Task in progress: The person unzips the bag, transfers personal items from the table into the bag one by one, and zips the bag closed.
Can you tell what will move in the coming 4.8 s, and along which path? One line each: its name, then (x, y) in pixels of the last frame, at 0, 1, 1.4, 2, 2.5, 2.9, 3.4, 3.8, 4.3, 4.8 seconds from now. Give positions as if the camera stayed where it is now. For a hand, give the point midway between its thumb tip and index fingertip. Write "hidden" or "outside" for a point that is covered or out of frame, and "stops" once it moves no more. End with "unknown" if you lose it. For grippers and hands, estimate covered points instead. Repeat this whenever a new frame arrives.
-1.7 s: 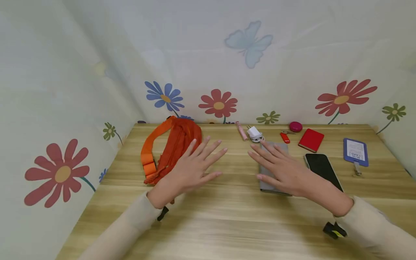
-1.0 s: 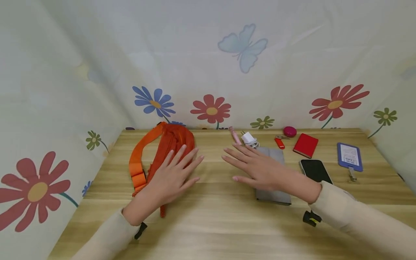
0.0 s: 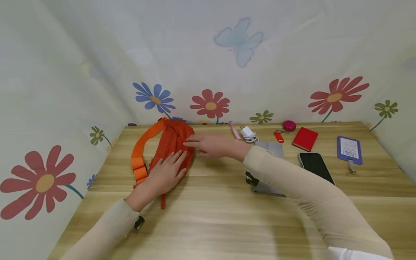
orange waist bag: (172, 149) (181, 150) (182, 153) (182, 154) (182, 156) (184, 164) (183, 167) (182, 165) (186, 164) (187, 165)
left hand: (184, 160) (186, 174) (183, 176) (184, 163) (182, 161) (181, 158) (182, 161) (187, 163) (192, 156) (198, 154)
right hand: (188, 147) (194, 149) (197, 156) (198, 150) (199, 157) (196, 180) (196, 189) (192, 198) (188, 193) (218, 167)

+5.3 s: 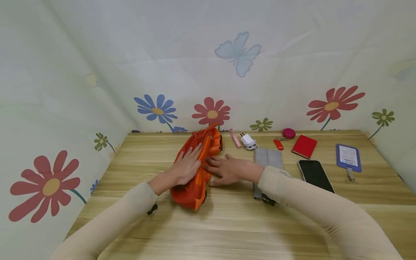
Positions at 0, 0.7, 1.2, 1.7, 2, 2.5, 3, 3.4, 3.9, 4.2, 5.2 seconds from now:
orange waist bag: (196, 168) (193, 171) (194, 175) stops
left hand: (199, 151) (197, 152) (205, 162) (201, 147) (204, 146) (205, 148) unknown
right hand: (203, 174) (207, 166) (217, 163) (210, 142) (210, 141) (211, 138) (217, 146) (219, 156) (218, 149) (218, 147) (220, 156)

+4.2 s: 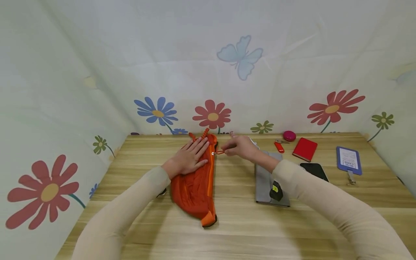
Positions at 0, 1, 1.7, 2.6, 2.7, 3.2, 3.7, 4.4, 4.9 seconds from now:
orange waist bag: (194, 178) (194, 178) (194, 171) (196, 166) stops
left hand: (204, 151) (205, 157) (204, 157) (206, 164) (207, 165) (207, 164) (207, 164) (202, 164) (200, 166)
right hand: (219, 150) (221, 159) (218, 175) (221, 180) (222, 180) (225, 185) (223, 193) (264, 177) (273, 177)

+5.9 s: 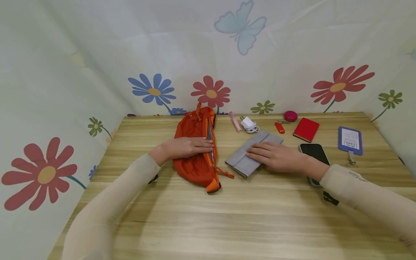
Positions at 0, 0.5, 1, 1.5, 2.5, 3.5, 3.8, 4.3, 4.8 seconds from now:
orange waist bag: (196, 148) (195, 148) (195, 146) (195, 146) (199, 151) (197, 158) (195, 160) (200, 163) (198, 159)
gray flat pouch: (254, 154) (251, 150) (251, 146) (246, 133) (225, 138) (218, 151) (219, 154) (223, 159) (217, 152)
left hand: (202, 150) (199, 148) (195, 147) (194, 146) (199, 148) (201, 137) (206, 134) (209, 131) (206, 124)
right hand: (249, 157) (249, 152) (248, 149) (244, 138) (223, 142) (217, 154) (217, 158) (222, 164) (220, 141)

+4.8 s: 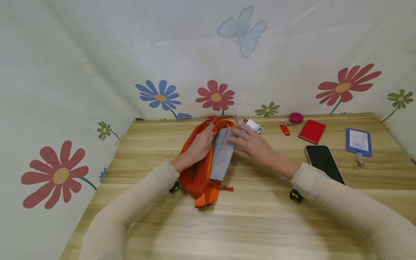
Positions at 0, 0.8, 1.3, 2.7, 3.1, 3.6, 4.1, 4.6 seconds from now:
orange waist bag: (203, 161) (203, 161) (203, 162) (204, 157) (202, 156) (203, 152) (207, 150) (209, 148)
gray flat pouch: (222, 154) (228, 152) (235, 166) (224, 153) (223, 150) (220, 148) (223, 145) (223, 142)
left hand: (211, 127) (210, 128) (215, 129) (211, 124) (211, 137) (205, 154) (209, 154) (209, 149)
right hand: (224, 144) (231, 138) (226, 142) (224, 151) (223, 145) (222, 145) (225, 141) (223, 140)

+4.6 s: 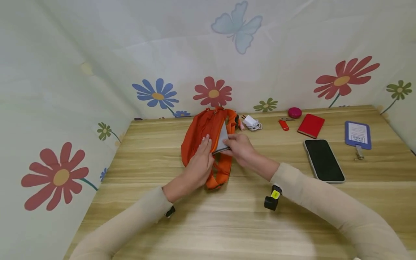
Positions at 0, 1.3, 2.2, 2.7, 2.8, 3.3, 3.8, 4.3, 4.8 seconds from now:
left hand: (208, 147) (203, 152) (209, 146) (207, 136) (206, 133) (207, 128) (208, 131) (208, 136) (207, 131)
right hand: (221, 137) (219, 134) (220, 134) (216, 138) (214, 139) (211, 141) (213, 144) (215, 144) (212, 142)

